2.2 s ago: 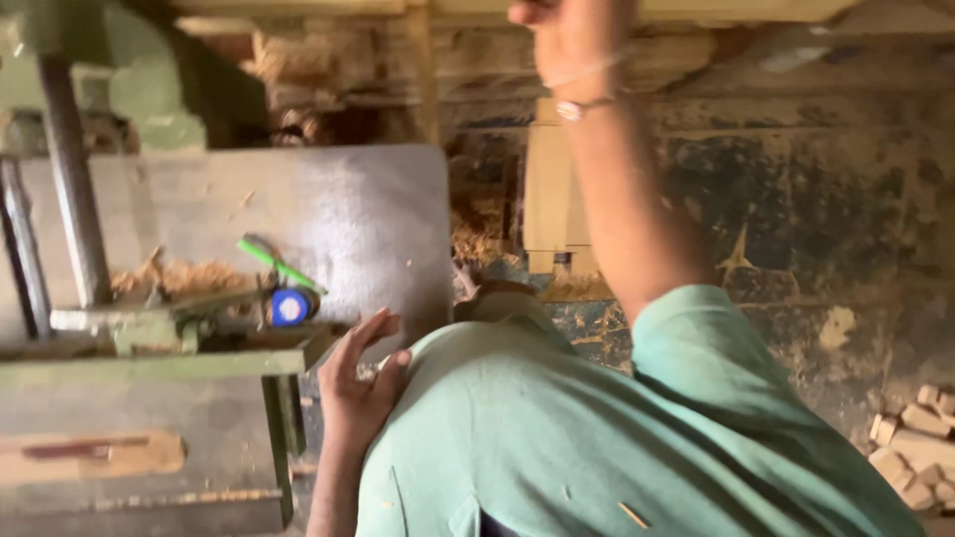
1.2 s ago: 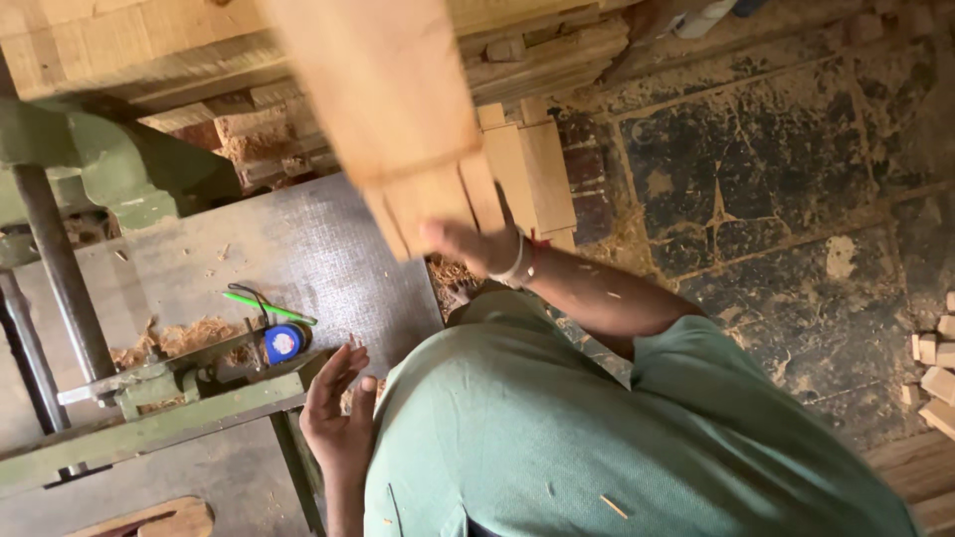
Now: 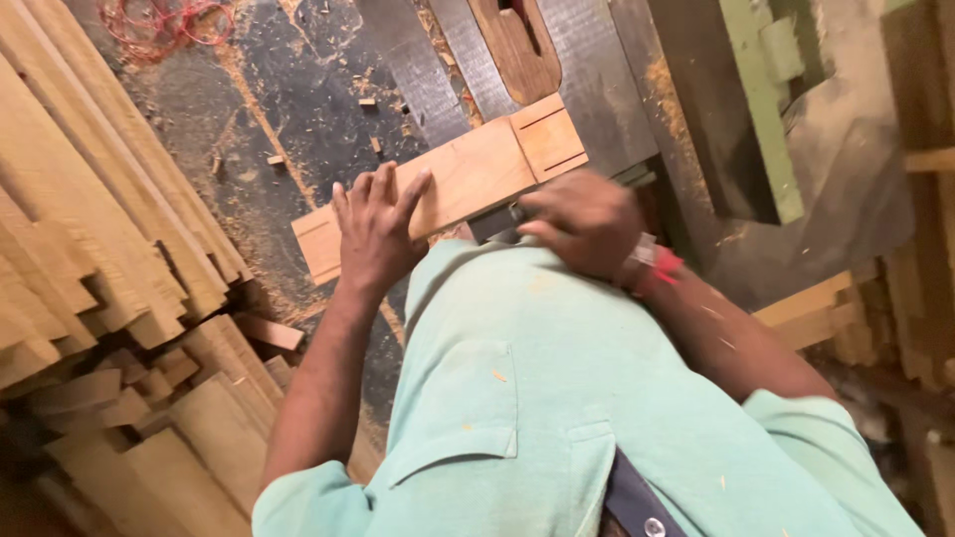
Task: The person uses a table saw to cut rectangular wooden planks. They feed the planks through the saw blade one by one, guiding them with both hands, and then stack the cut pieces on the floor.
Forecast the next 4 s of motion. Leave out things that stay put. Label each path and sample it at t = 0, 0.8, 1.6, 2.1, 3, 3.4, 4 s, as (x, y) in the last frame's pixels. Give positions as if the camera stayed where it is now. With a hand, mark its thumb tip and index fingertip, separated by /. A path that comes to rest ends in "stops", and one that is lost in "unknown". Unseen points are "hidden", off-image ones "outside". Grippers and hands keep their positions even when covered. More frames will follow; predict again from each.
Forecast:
wooden plank with tenon ends: (440, 188) (453, 107) (443, 84) (447, 93) (463, 113) (456, 86) (457, 75)
left hand: (426, 242)/(428, 173) (432, 167)/(442, 86) (422, 152)/(422, 67) (415, 163)/(422, 85) (433, 185)/(418, 101) (419, 171)/(408, 82) (425, 154)/(404, 78)
right hand: (530, 228)/(534, 198) (468, 115)/(451, 83) (453, 91)/(438, 57) (450, 98)/(439, 72) (460, 155)/(432, 102) (430, 122)/(415, 82) (429, 119)/(421, 78)

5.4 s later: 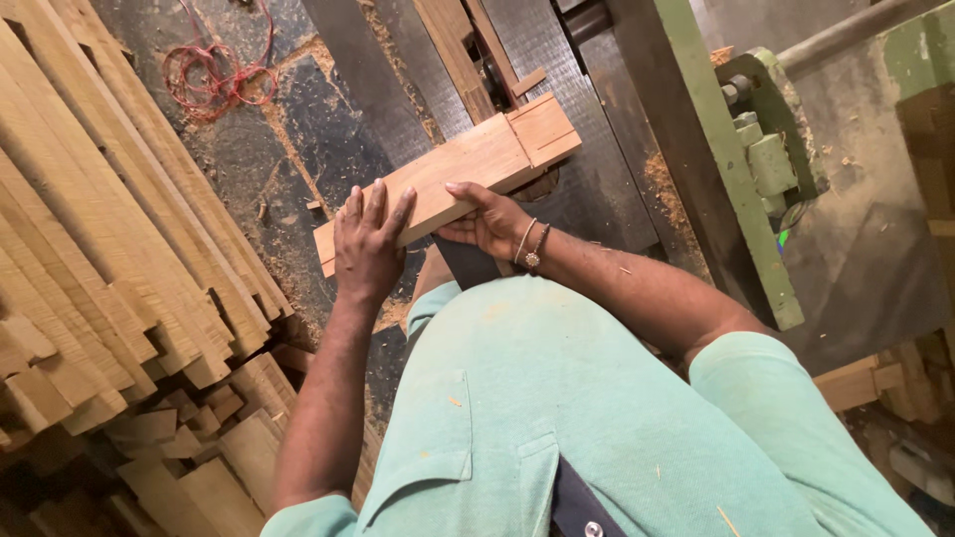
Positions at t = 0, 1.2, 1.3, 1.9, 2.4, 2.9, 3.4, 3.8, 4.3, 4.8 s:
wooden plank with tenon ends: (448, 182) (463, 192) (461, 189) (455, 161) (462, 202) (407, 270) (500, 173) outside (668, 166) (698, 362)
left hand: (396, 232)/(411, 190) (422, 270)/(411, 200) (419, 266)/(407, 194) (407, 242)/(390, 172) (405, 268)/(394, 218) (325, 287)/(337, 279) (352, 249)/(285, 230) (385, 271)/(365, 249) (371, 284)/(359, 261) (466, 353)/(469, 306)
right hand: (453, 186)/(445, 196) (446, 232)/(424, 208) (441, 227)/(421, 203) (419, 197)/(403, 172) (431, 236)/(428, 219) (486, 288)/(464, 247) (562, 221)/(572, 202) outside (648, 197)/(659, 170) (648, 366)/(674, 311)

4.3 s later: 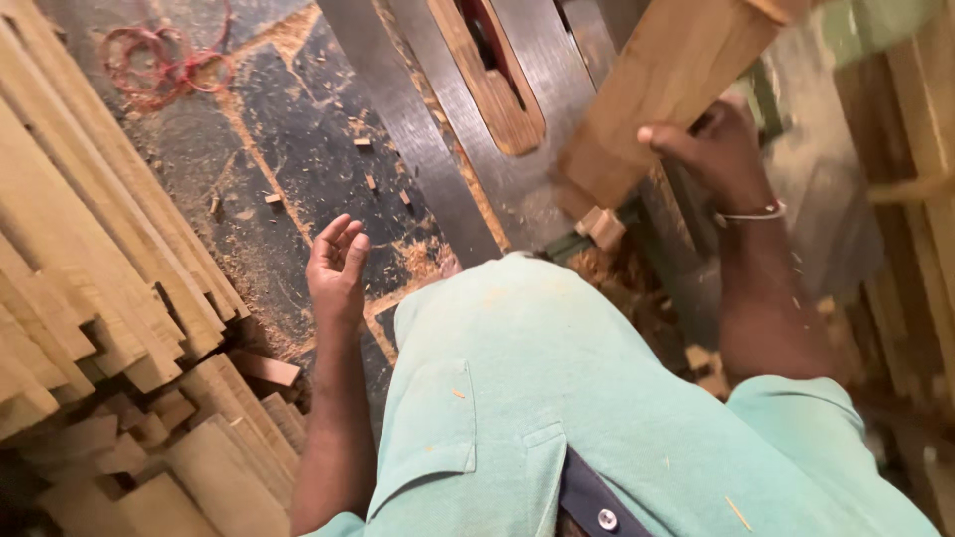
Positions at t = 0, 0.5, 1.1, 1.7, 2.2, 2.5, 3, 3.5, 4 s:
wooden plank with tenon ends: (671, 82) (699, 245) (828, 352) (731, 385) (722, 403) (751, 405) (745, 392) (786, 396) (786, 396)
left hand: (363, 237)/(348, 217) (465, 303)/(465, 257) (667, 379)/(679, 344) (768, 409)/(779, 380) (745, 349)/(751, 318) (722, 330)/(724, 309) (720, 331)/(722, 305) outside outside
right hand: (644, 131)/(651, 109) (655, 281)/(674, 232) (795, 385)/(800, 340) (770, 400)/(784, 415) (722, 389)/(744, 406) (759, 380)/(793, 400) (741, 385)/(761, 403) outside outside

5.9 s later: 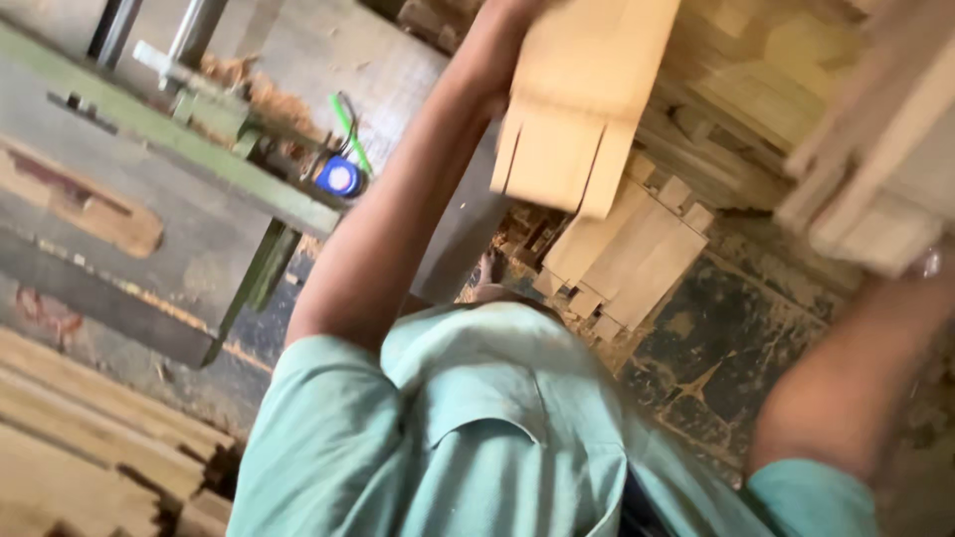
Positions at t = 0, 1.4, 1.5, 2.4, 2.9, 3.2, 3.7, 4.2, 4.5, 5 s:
wooden plank with tenon ends: (888, 112) (545, 97) (571, 103) (198, 336) (153, 294) (129, 282) (111, 271) (122, 284) (143, 282) (127, 273)
stack of yellowish planks: (585, 90) (451, 158) (440, 134) stops
stack of brownish planks: (880, 164) (452, 164) (410, 173) stops
left hand: (536, 16)/outside (457, 249)/(419, 219) (439, 288)/(419, 254) (152, 387)/(138, 362) (118, 347)/(99, 321) (87, 338)/(62, 308) (70, 332)/(41, 298) (79, 342)/(52, 313) (102, 342)/(36, 318) (108, 364)/(58, 306)
right hand: (869, 179)/(863, 137) (521, 134)/(543, 112) (541, 123)/(562, 109) (183, 360)/(155, 351) (113, 327)/(82, 317) (86, 308)/(55, 298) (68, 298)/(38, 287) (60, 299)/(43, 289) (85, 317)/(68, 306) (93, 318)/(50, 298)

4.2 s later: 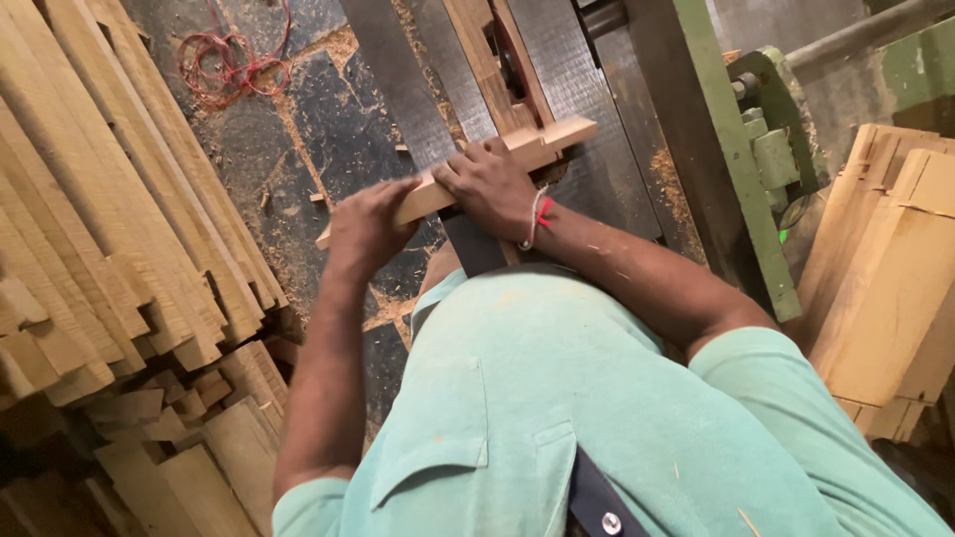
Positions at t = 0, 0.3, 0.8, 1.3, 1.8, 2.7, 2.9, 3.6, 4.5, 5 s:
wooden plank with tenon ends: (455, 182) (481, 194) (468, 172) (462, 156) (430, 100) (458, 171) (453, 163) (477, 198) (463, 167) (456, 150)
left hand: (415, 220)/(412, 180) (439, 237)/(409, 181) (421, 254)/(417, 176) (416, 236)/(411, 160) (464, 250)/(389, 202) (396, 222)/(405, 184) (392, 212)/(400, 174) (421, 241)/(396, 192) (413, 245)/(402, 174) (402, 226)/(391, 158)
right hand: (449, 183)/(437, 161) (453, 211)/(443, 190) (446, 210)/(429, 170) (435, 185)/(423, 154) (460, 179)/(459, 148) (472, 174)/(465, 187) (467, 165)/(460, 177) (465, 272)/(454, 234) (450, 210)/(431, 189) (439, 190)/(422, 169)

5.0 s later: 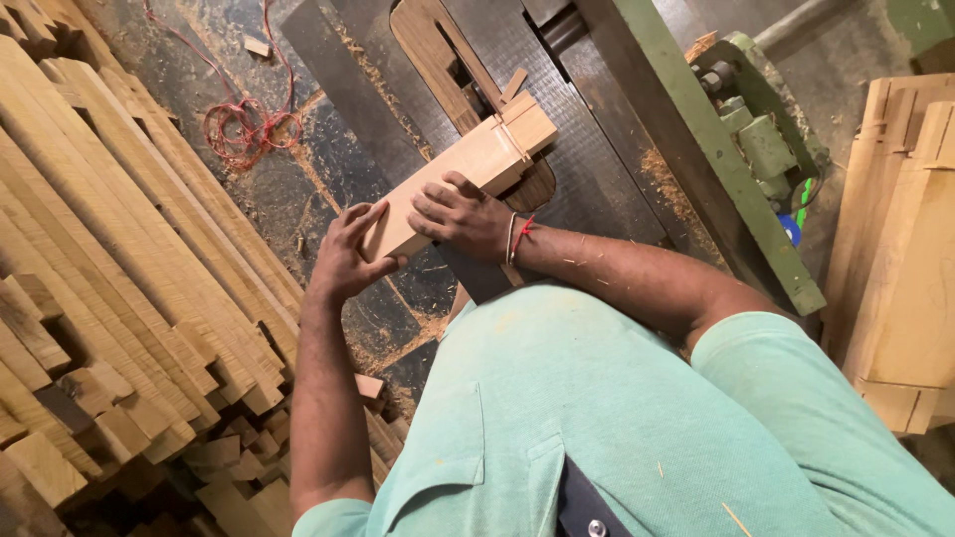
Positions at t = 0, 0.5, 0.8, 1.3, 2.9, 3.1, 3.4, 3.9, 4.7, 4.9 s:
wooden plank with tenon ends: (445, 188) (478, 258) (452, 281) (433, 313) (586, 104) (605, 162) (649, 196) (721, 252) (756, 348) (869, 462)
left hand: (408, 269)/(387, 206) (399, 297)/(400, 259) (349, 342)/(349, 307) (374, 339)/(374, 316) (389, 312)/(377, 287) (382, 330)/(370, 308) (377, 333)/(368, 314) (382, 320)/(376, 301) (631, 395)/(642, 323) (662, 473)/(731, 431)
right hand: (434, 231)/(414, 214) (465, 275)/(447, 261) (475, 300)/(457, 261) (491, 328)/(466, 286) (593, 115)/(631, 69) (610, 128)/(638, 88) unknown

